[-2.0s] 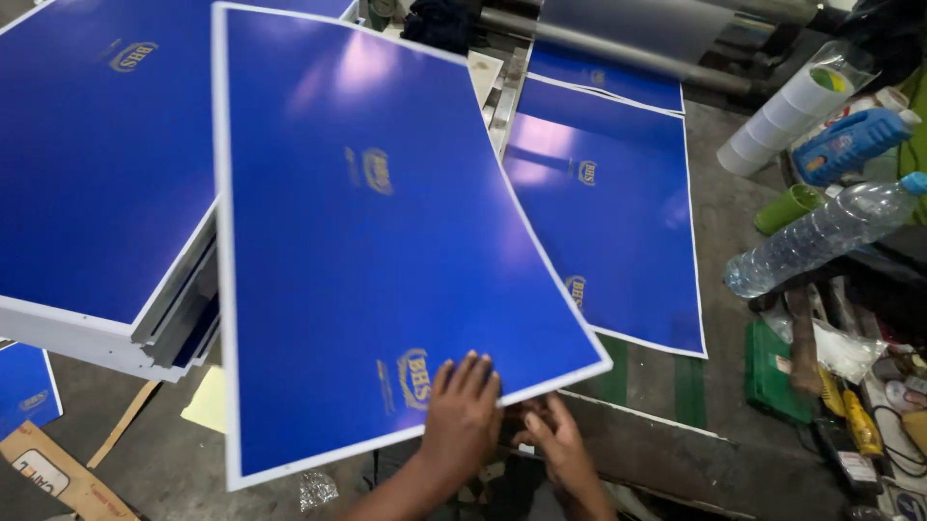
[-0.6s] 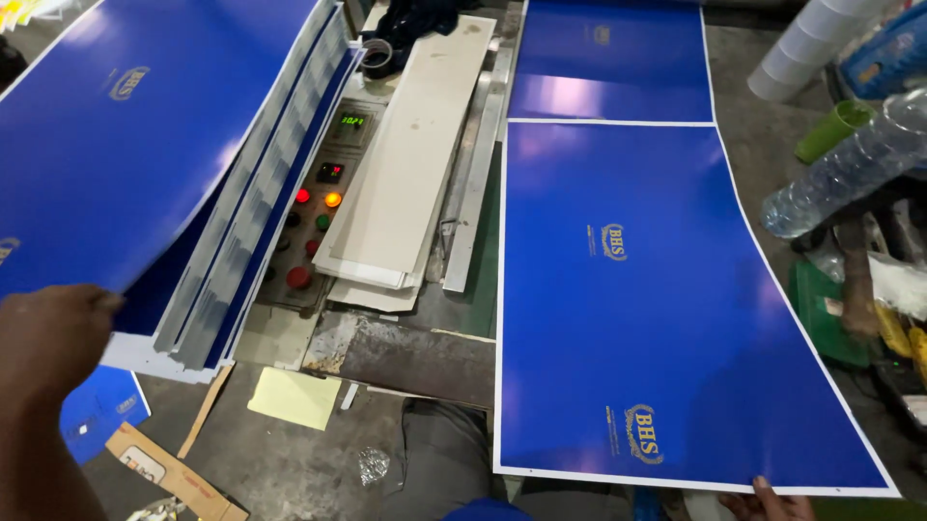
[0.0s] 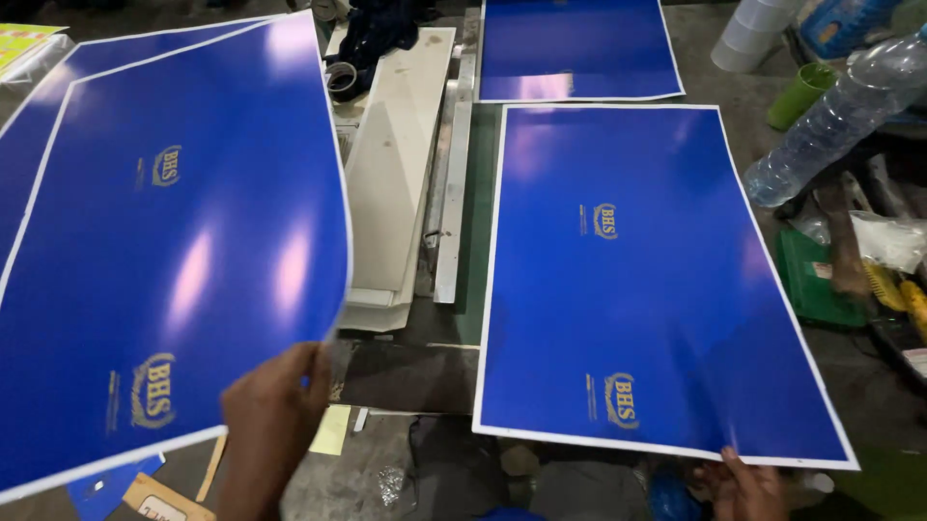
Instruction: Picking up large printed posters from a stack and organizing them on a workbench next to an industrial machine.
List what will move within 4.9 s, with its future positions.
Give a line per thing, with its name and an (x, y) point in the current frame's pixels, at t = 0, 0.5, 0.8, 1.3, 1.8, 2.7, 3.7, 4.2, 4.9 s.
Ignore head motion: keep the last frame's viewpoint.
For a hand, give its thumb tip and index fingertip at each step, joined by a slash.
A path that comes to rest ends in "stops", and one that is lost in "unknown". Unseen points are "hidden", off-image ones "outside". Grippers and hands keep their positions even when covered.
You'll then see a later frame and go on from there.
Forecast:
blue BHS poster: (630, 275) (605, 234) (583, 189) (588, 37) (588, 37) (588, 37) (588, 37) (588, 37) hidden
blue BHS poster: (181, 246) (164, 263) (155, 278) (252, 299) (425, 305) (632, 296) (599, 210) (578, 63) (578, 63)
blue BHS poster: (36, 123) (36, 123) (36, 123) (36, 123) (36, 123) (83, 171) (224, 257) (385, 276) (565, 289)
left hand: (320, 352)/(312, 358) (346, 357)/(340, 358) (363, 355)/(357, 352) (501, 366)/(492, 355) (447, 366)/(436, 346) (138, 343)/(123, 361) (413, 373)/(402, 365) (568, 385)/(558, 373) (180, 331)/(132, 330)
right hand: (726, 450)/(731, 433) (695, 392)/(697, 383) (664, 313)/(663, 308) (547, 390)/(544, 365) (570, 414)/(565, 409) (765, 450)/(773, 421) (674, 363)/(676, 352) (530, 435)/(527, 414) (695, 413)/(698, 396)

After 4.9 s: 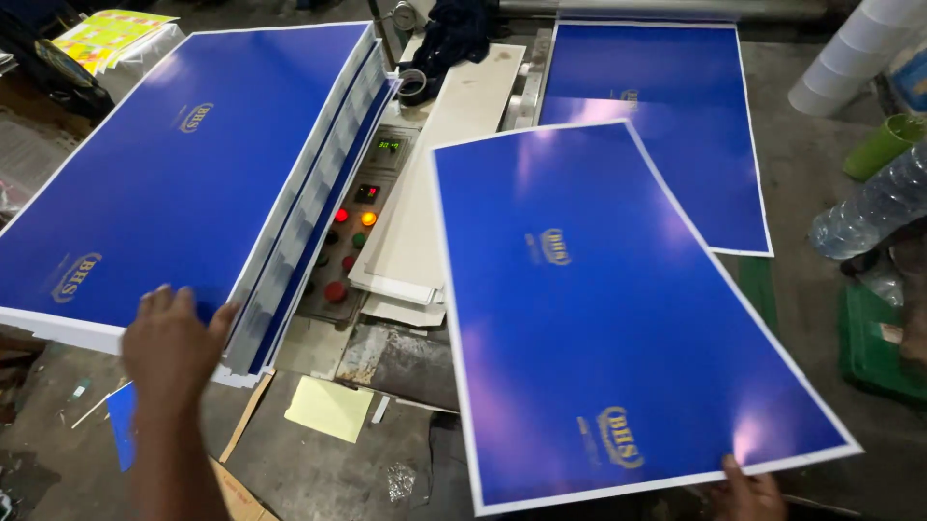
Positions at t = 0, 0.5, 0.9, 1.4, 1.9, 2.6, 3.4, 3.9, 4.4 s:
blue BHS poster: (601, 311) (692, 315) (688, 324) (659, 302) (640, 237) (634, 96) stops
blue BHS poster: (167, 174) (159, 153) (241, 211) (278, 243) (264, 255) (443, 284) hidden hidden (664, 329)
blue BHS poster: hidden (137, 151) (137, 151) (137, 151) (137, 151) (137, 151) (137, 151) (181, 161) (261, 235)
left hand: (236, 301)/(197, 294) (205, 299)/(190, 311) (350, 318)/(338, 330) (432, 344)/(424, 345) (439, 367)/(434, 358) (593, 422)/(578, 395) (227, 335)/(188, 356) (191, 299)/(176, 317) (404, 344)/(394, 352)
right hand: (727, 462)/(732, 444) (815, 491)/(819, 459) outside/(806, 490) (736, 499)/(743, 478) (720, 399)/(716, 392) (584, 445)/(577, 434) unknown

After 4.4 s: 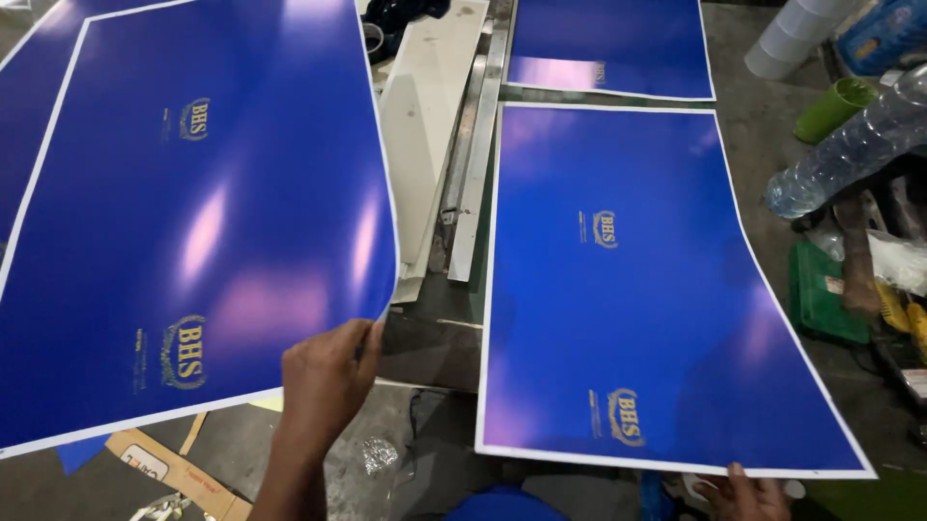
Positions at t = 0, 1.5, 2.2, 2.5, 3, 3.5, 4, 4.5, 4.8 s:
blue BHS poster: (637, 289) (597, 54) stops
blue BHS poster: (203, 217) (445, 301) (603, 278) (639, 283) (641, 289) (609, 225) (630, 54) stops
blue BHS poster: (29, 94) (29, 94) (54, 175) (61, 140) (180, 208) (153, 238) (192, 324) (447, 288) (540, 282)
left hand: (379, 325)/(368, 333) (452, 333)/(436, 314) (168, 319)/(143, 325) (137, 295)/(125, 313) (347, 308)/(326, 329) (389, 313)/(376, 319) (501, 367)/(497, 349) (499, 371)/(488, 335) (188, 293)/(155, 282)
right hand: (737, 496)/(740, 475) (593, 409)/(589, 406) (745, 425)/(746, 396) (773, 449)/(783, 416) (761, 468)/(773, 437) (696, 368)/(698, 361) (591, 390)/(590, 368) (590, 393)/(586, 388) (689, 395)/(696, 374)

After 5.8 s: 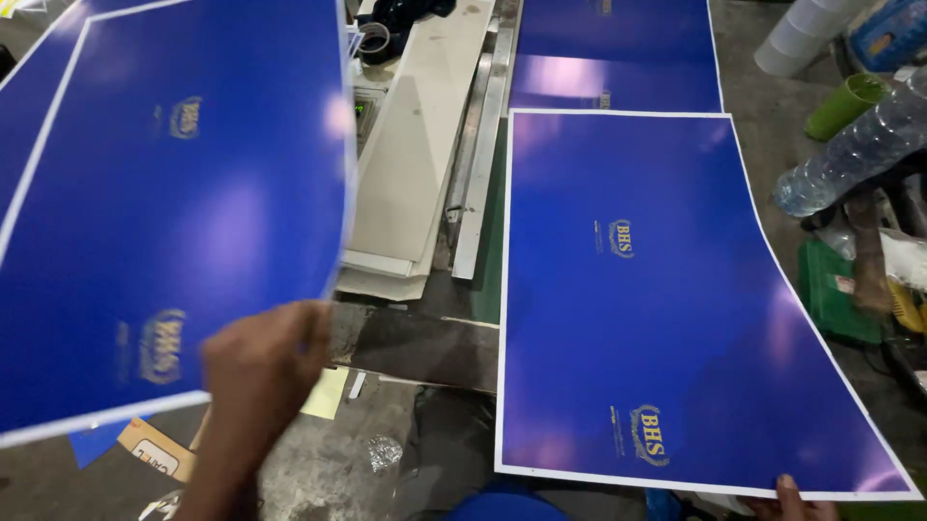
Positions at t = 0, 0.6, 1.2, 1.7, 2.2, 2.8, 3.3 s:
blue BHS poster: (659, 297) (627, 257) (597, 62) stops
blue BHS poster: (181, 210) (214, 238) (272, 262) (422, 281) (557, 267) (642, 282) (631, 294)
blue BHS poster: (26, 101) (26, 101) (26, 101) (26, 101) (26, 101) (49, 131) (204, 229)
left hand: (328, 309)/(313, 322) (402, 330)/(395, 328) (476, 356)/(470, 340) (530, 384)/(526, 360) (147, 319)/(91, 323) (111, 297)/(92, 330) (384, 328)/(372, 336)
right hand: (779, 473)/(795, 443) (706, 419)/(707, 408) (620, 402)/(618, 381) (551, 411)/(545, 404) (675, 399)/(683, 382) (748, 450)/(761, 416) (721, 469)/(733, 440)

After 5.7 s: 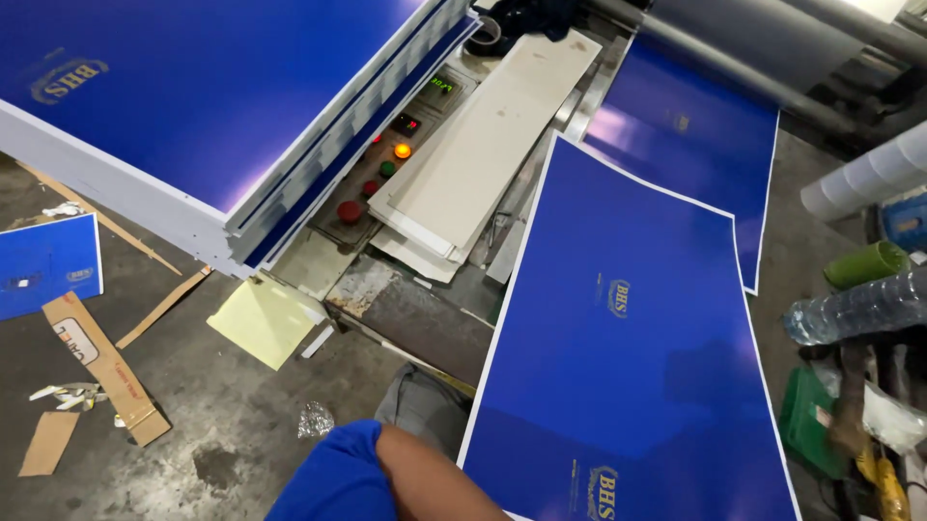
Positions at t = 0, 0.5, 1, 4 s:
blue BHS poster: hidden hidden (657, 343) (760, 150)
blue BHS poster: (203, 80) (203, 80) (279, 43) hidden
left hand: outside/(618, 508) (493, 352)/(501, 336) (256, 202)/(211, 214) (461, 323)/(450, 322)

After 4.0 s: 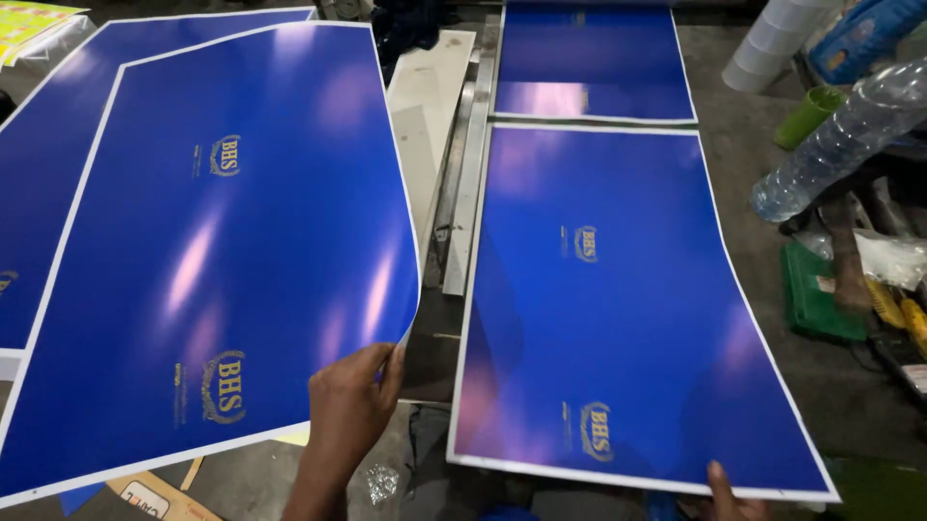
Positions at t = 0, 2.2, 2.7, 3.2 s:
blue BHS poster: (51, 166) (86, 155) (180, 256) (223, 257)
left hand: (400, 350)/(392, 353) (91, 316)/(74, 340) (368, 337)/(355, 347) (415, 352)/(410, 353)

